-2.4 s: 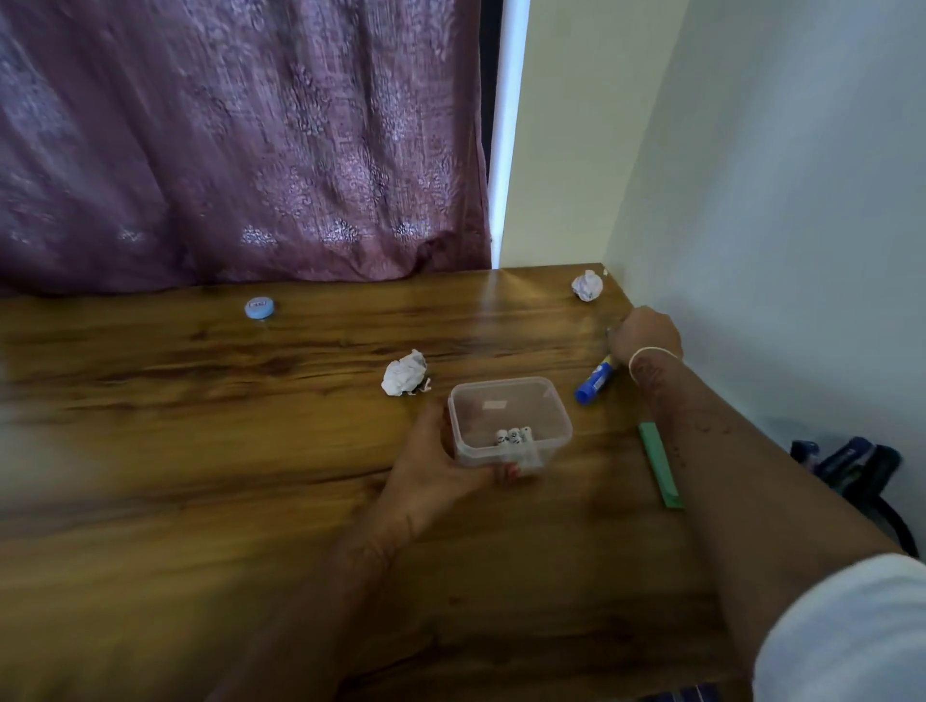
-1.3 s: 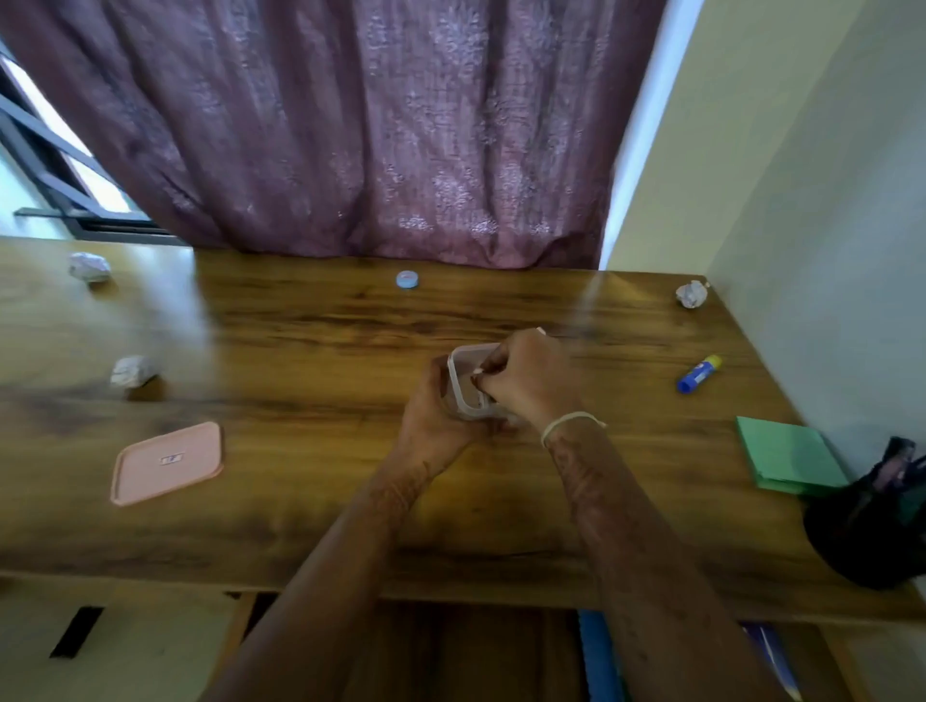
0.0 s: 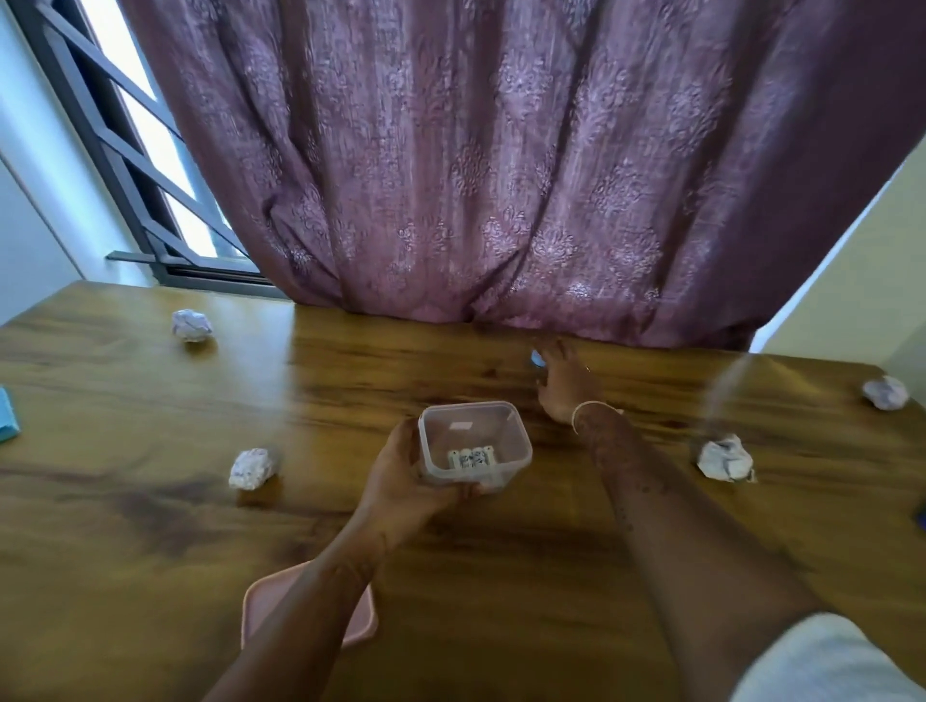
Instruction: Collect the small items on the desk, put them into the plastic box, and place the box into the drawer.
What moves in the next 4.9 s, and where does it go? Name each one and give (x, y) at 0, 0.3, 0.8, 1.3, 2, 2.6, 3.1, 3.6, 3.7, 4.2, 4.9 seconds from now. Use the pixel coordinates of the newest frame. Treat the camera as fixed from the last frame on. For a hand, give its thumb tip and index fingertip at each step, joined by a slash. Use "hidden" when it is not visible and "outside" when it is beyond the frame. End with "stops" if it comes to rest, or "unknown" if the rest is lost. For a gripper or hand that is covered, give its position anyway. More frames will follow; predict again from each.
clear plastic box: (475, 446) (469, 443) (445, 477) outside outside outside outside outside outside outside outside
pink box lid: (307, 608) (307, 608) (307, 608) (307, 608) (315, 599) (340, 581) (249, 596) (268, 604) (261, 607) (296, 612) outside
small round blue container: (538, 358) (521, 369) (466, 405) (325, 624) outside outside hidden hidden hidden hidden hidden
left hand: (477, 496)/(443, 428) (465, 494)/(437, 429) (455, 527)/(412, 449) outside/(309, 603) outside outside/(151, 666) outside/(227, 595) outside/(255, 577) (204, 680)/(255, 567) (286, 659)/(266, 579) (463, 674)/(459, 686)
right hand: (542, 383)/(536, 344) (542, 366)/(532, 346) (434, 423)/(476, 399) (305, 645)/(345, 596) (317, 666)/(316, 561) (334, 651)/(349, 529) (244, 687)/(250, 557) (266, 701)/(278, 551) (270, 695)/(280, 554) (359, 553)/(297, 598) (528, 690)/(515, 695)

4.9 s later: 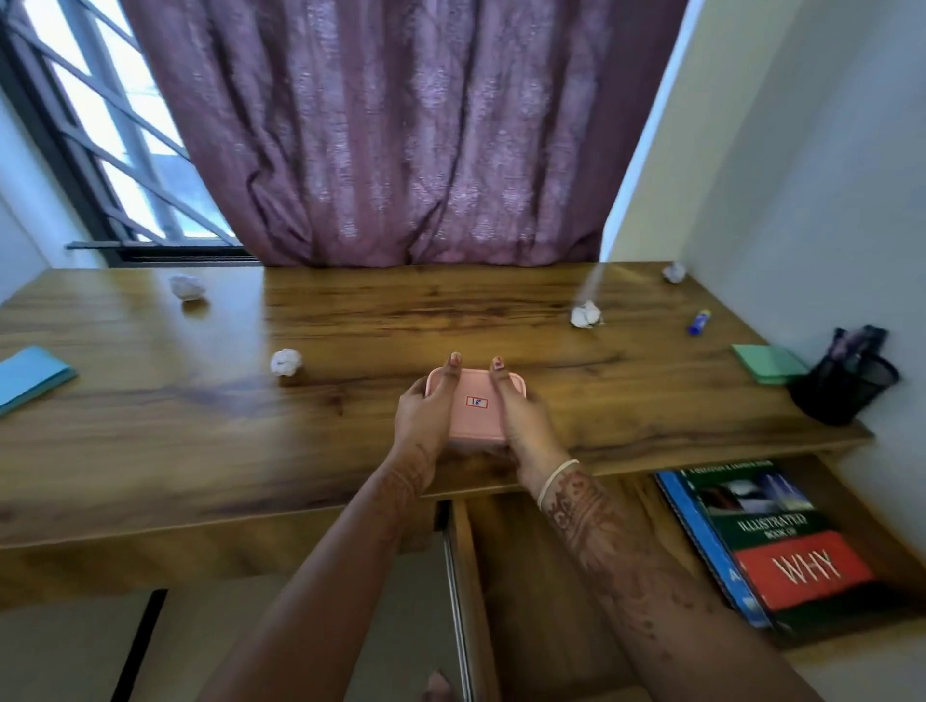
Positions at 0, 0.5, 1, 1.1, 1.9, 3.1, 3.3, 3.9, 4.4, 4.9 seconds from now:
clear plastic box: (476, 440) (612, 457) (747, 569) (753, 590) (748, 634) (769, 559) (769, 559) hidden hidden hidden
pink box lid: (476, 404) (611, 435) (737, 540) (743, 563) (744, 609) (782, 544) (782, 544) hidden hidden hidden
wooden desk drawer: (658, 579) (658, 579) (658, 579) (658, 579) (658, 579) (640, 560) (622, 541) (597, 497) (596, 497) (578, 491)
left hand: (462, 359)/(459, 381) (631, 485)/(591, 420) (734, 534)/(664, 505) (726, 551)/(662, 531) (708, 590)/(664, 578) (718, 599)/(698, 531) (691, 558)/(680, 496) (654, 478)/(638, 423) (644, 467)/(636, 422) (648, 471)/(632, 426)
right hand: (490, 359)/(485, 385) (622, 393)/(613, 423) (738, 482)/(711, 507) (738, 502)/(722, 531) (727, 555)/(717, 568) (742, 588)/(737, 568) (723, 552)/(720, 525) (671, 480)/(662, 426) (665, 466)/(659, 422) (672, 470)/(660, 423)

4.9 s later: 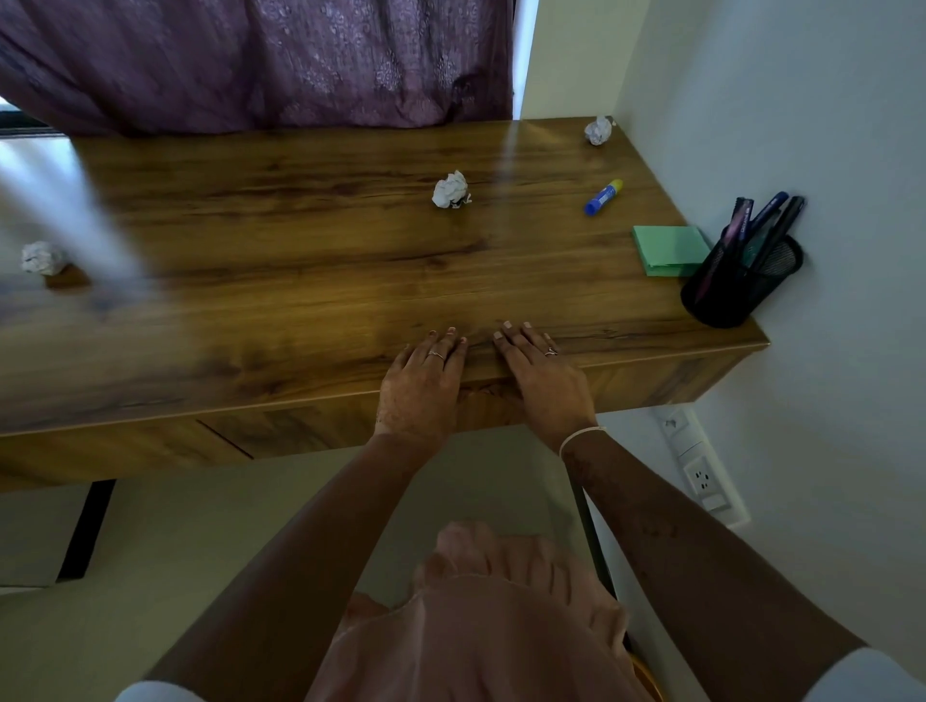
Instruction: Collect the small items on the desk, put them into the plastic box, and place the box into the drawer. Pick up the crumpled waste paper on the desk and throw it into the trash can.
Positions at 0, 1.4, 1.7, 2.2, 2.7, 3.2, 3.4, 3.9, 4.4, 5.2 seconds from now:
crumpled paper ball: (43, 258) (43, 258) (43, 258) (43, 258) (40, 253) (35, 237) (32, 198) (42, 202) (44, 203) (218, 276)
crumpled paper ball: outside outside outside outside outside outside outside outside outside (134, 241)
left hand: (469, 384)/(459, 331) (459, 397)/(455, 333) (326, 399)/(313, 342) outside outside outside outside outside outside (138, 216)/(147, 229)
right hand: (508, 382)/(498, 327) (492, 393)/(493, 323) (425, 373)/(423, 314) (58, 349)/(27, 286) (10, 288)/outside (10, 240)/outside (6, 203)/outside (25, 207)/(17, 189) (25, 202)/(22, 191) (218, 248)/(170, 249)

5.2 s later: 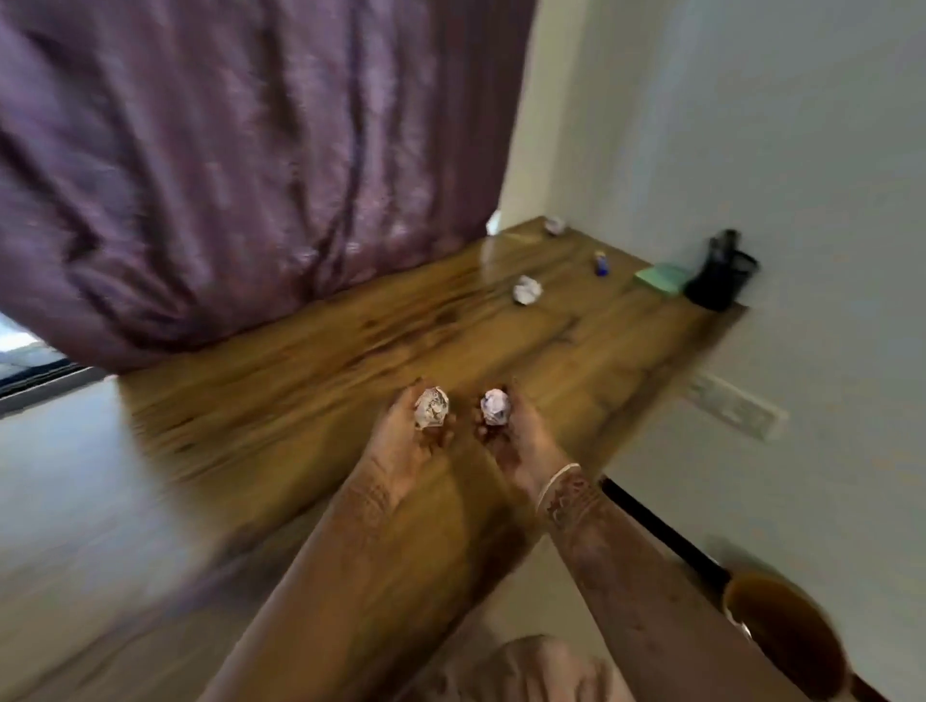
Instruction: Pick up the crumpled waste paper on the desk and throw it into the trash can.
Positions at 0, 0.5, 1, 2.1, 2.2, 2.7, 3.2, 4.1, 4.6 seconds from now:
crumpled paper ball: (495, 407) (781, 516) outside (767, 673) stops
crumpled paper ball: (431, 408) (756, 492) outside (793, 638) stops
crumpled paper ball: (527, 291) (527, 291) (527, 291) (527, 291) (527, 291) (527, 291) (527, 291) (524, 288) (527, 256)
left hand: (430, 385)/(443, 392) (787, 479)/(781, 479) outside (794, 624)/(785, 620) (809, 611)/(799, 613) (853, 463)/(852, 467) (657, 341)/(666, 338) (511, 304)/(502, 298) (523, 243)/(530, 252)
right hand: (509, 379)/(486, 395) (839, 506)/(833, 511) outside (842, 669)/(813, 663) (858, 663)/(828, 654) (919, 511)/(888, 494) (719, 352)/(705, 349) (521, 296)/(525, 265) (529, 237)/(528, 249)

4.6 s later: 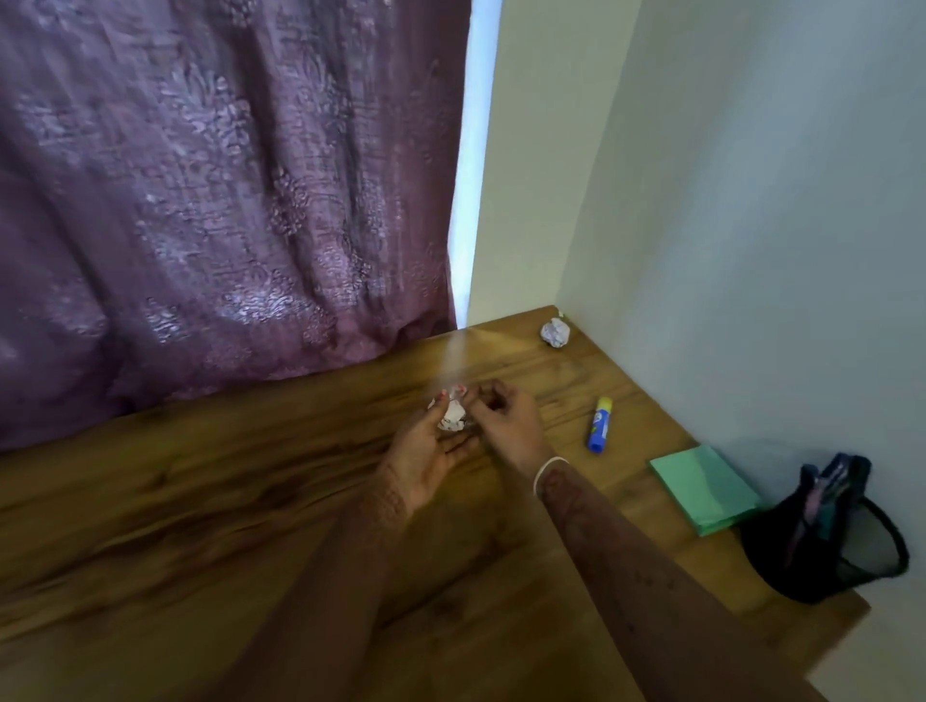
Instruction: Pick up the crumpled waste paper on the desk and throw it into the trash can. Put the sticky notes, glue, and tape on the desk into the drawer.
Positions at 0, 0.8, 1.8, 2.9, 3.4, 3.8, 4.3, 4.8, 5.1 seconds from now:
crumpled paper ball: (453, 412) (492, 362) outside outside outside outside hidden hidden hidden
crumpled paper ball: (556, 333) (552, 329) (674, 671) outside outside outside hidden hidden hidden
left hand: (449, 393)/(470, 400) (494, 361)/(485, 352) (602, 676)/(603, 629) outside outside outside outside unknown
right hand: (458, 387)/(462, 400) (545, 348)/(542, 328) (679, 655)/(646, 688) outside outside outside outside unknown

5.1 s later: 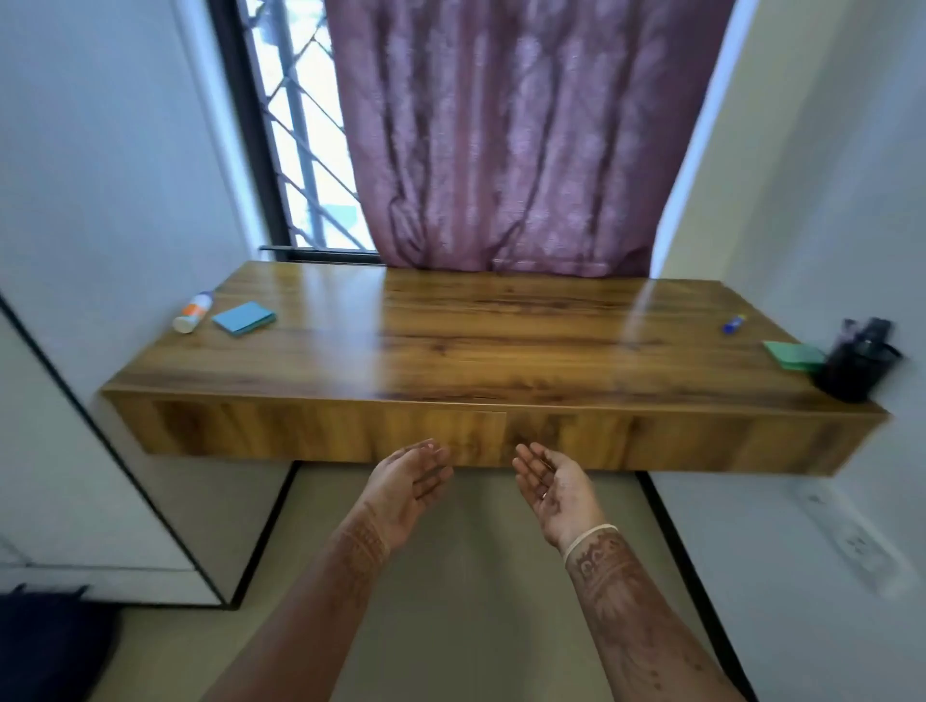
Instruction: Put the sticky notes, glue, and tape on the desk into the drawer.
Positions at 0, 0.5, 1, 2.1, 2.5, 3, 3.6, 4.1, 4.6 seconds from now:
wooden desk drawer: (311, 431) (311, 431) (349, 437) (345, 481) (343, 497) (331, 503) stops
blue sticky note pad: (245, 317) (245, 317) (245, 317) (245, 317) (245, 317) (245, 317) (245, 317) (248, 317) (278, 321)
left hand: (433, 451)/(442, 446) (322, 411)/(315, 399) (316, 410)/(332, 393) (287, 463)/(296, 459) (275, 495)/(285, 491) (250, 474)/(255, 447) (214, 348)/(211, 329) (224, 327)/(216, 321) (254, 322)/(255, 330)
right hand: (540, 452)/(526, 448) (394, 449)/(388, 445) (387, 437)/(376, 434) (361, 497)/(386, 501) (298, 495)/(302, 486) (276, 466)/(291, 443) (228, 342)/(254, 320) (228, 326)/(273, 299) (248, 325)/(311, 305)

